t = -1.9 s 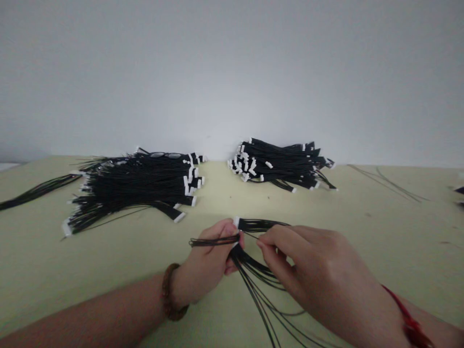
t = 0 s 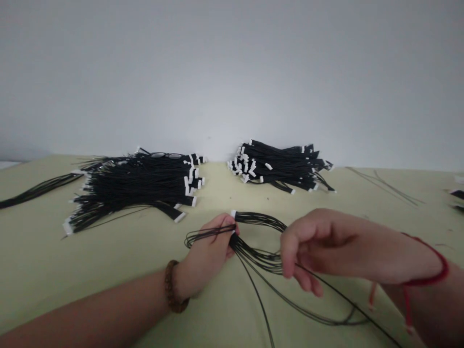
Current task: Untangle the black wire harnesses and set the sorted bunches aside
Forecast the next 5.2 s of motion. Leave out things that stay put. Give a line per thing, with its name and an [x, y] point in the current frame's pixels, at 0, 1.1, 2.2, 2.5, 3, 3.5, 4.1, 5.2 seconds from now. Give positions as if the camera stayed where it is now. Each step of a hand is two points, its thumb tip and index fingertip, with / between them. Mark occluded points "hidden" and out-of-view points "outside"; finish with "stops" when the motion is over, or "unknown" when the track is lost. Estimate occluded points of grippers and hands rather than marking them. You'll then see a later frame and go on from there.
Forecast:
black wire harness with white connectors: [260, 257] [251, 261] [261, 254] [247, 248] [258, 258] [260, 256] [250, 263] [250, 265]
left hand: [239, 222]/[238, 234] [237, 224]/[239, 245] [235, 218]/[234, 234] [236, 223]/[237, 240] [236, 219]/[236, 234] [238, 220]/[238, 235] [237, 227]/[238, 249] [244, 233]/[243, 254]
right hand: [292, 260]/[286, 280] [265, 246]/[270, 256] [309, 302]/[307, 325] [259, 264]/[260, 281] [298, 277]/[287, 308] [381, 158]/[318, 205] [265, 253]/[267, 264] [265, 258]/[261, 269]

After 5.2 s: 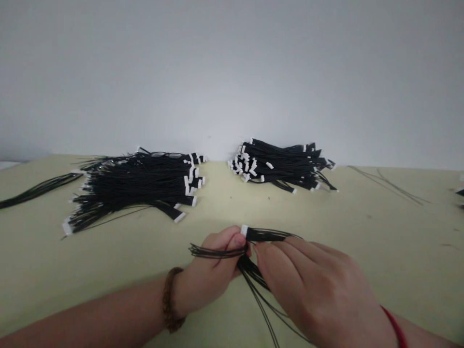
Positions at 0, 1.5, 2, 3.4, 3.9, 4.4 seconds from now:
black wire harness with white connectors: [252, 269] [247, 252] [261, 258] [256, 247] [256, 250] [257, 255]
left hand: [246, 235]/[245, 256] [243, 226]/[241, 240] [241, 223]/[240, 235] [230, 215]/[233, 226] [230, 214]/[234, 226] [232, 218]/[234, 229]
right hand: [269, 262]/[264, 273] [264, 261]/[262, 276] [365, 150]/[349, 151] unknown

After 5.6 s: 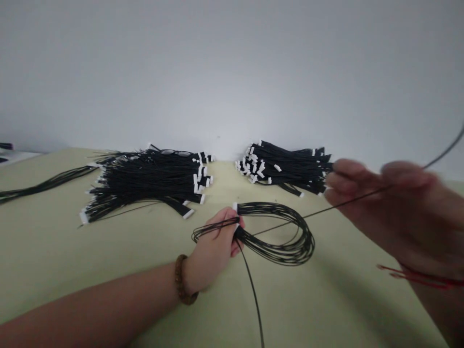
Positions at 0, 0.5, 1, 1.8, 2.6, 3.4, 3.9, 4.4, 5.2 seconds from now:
black wire harness with white connectors: [265, 247] [266, 259] [264, 249] [260, 245] [260, 247] [263, 251] [267, 252] [266, 251] [256, 259]
left hand: [242, 214]/[241, 224] [241, 215]/[243, 229] [244, 216]/[244, 228] [243, 216]/[244, 227] [244, 218]/[245, 227] [243, 219]/[245, 230] [242, 220]/[244, 229] [241, 219]/[245, 230] [242, 229]/[250, 247]

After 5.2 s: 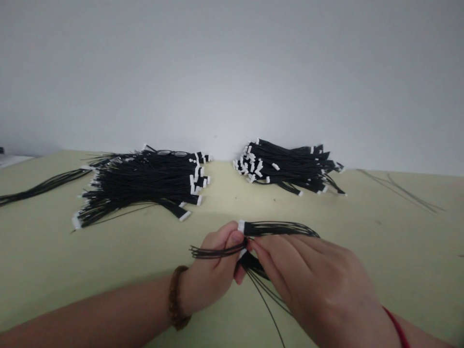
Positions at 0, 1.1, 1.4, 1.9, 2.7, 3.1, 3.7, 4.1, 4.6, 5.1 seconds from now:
black wire harness with white connectors: [254, 265] [261, 254] [259, 244] [261, 247] [260, 264] [258, 265] [258, 265] [259, 266] [259, 269] [247, 227]
left hand: [239, 233]/[248, 251] [240, 217]/[241, 235] [234, 213]/[237, 226] [238, 215]/[238, 226] [233, 220]/[239, 240] [232, 221]/[240, 241] [234, 221]/[242, 244] [236, 222]/[243, 245] [245, 228]/[250, 249] [222, 203]/[225, 210]
right hand: [264, 255]/[259, 259] [295, 263]/[298, 269] [304, 297]/[276, 294] [348, 229]/[337, 243] [290, 260]/[273, 252] [297, 269]/[267, 261] [310, 272]/[274, 263] [307, 273]/[270, 255] [287, 260]/[265, 255] [262, 281]/[264, 288]

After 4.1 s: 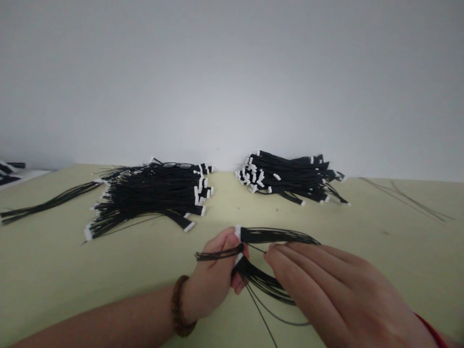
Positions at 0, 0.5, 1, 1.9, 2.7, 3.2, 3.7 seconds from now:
black wire harness with white connectors: [260, 276] [261, 279] [249, 237] [257, 276] [258, 282] [259, 284] [271, 286]
left hand: [238, 233]/[245, 255] [247, 238]/[252, 259] [225, 213]/[228, 221] [240, 242]/[243, 264] [246, 248]/[244, 272] [251, 251]/[250, 276] [255, 252]/[264, 250]
right hand: [300, 279]/[269, 264] [285, 269]/[265, 265] [264, 292]/[267, 300] [270, 256]/[278, 273] [274, 264]/[279, 283] [272, 267]/[273, 284] [270, 230]/[271, 254]

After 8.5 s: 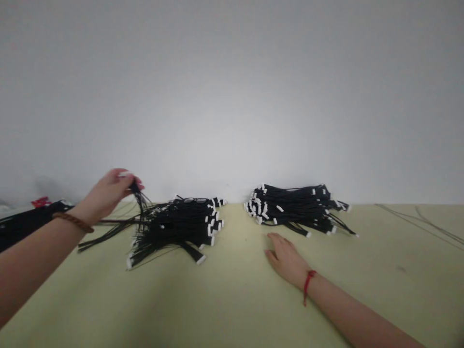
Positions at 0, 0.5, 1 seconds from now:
black wire harness with white connectors: hidden [174, 192] [189, 249]
right hand: [266, 249]/[265, 236] [266, 250]/[265, 238] [252, 288]/[246, 247]

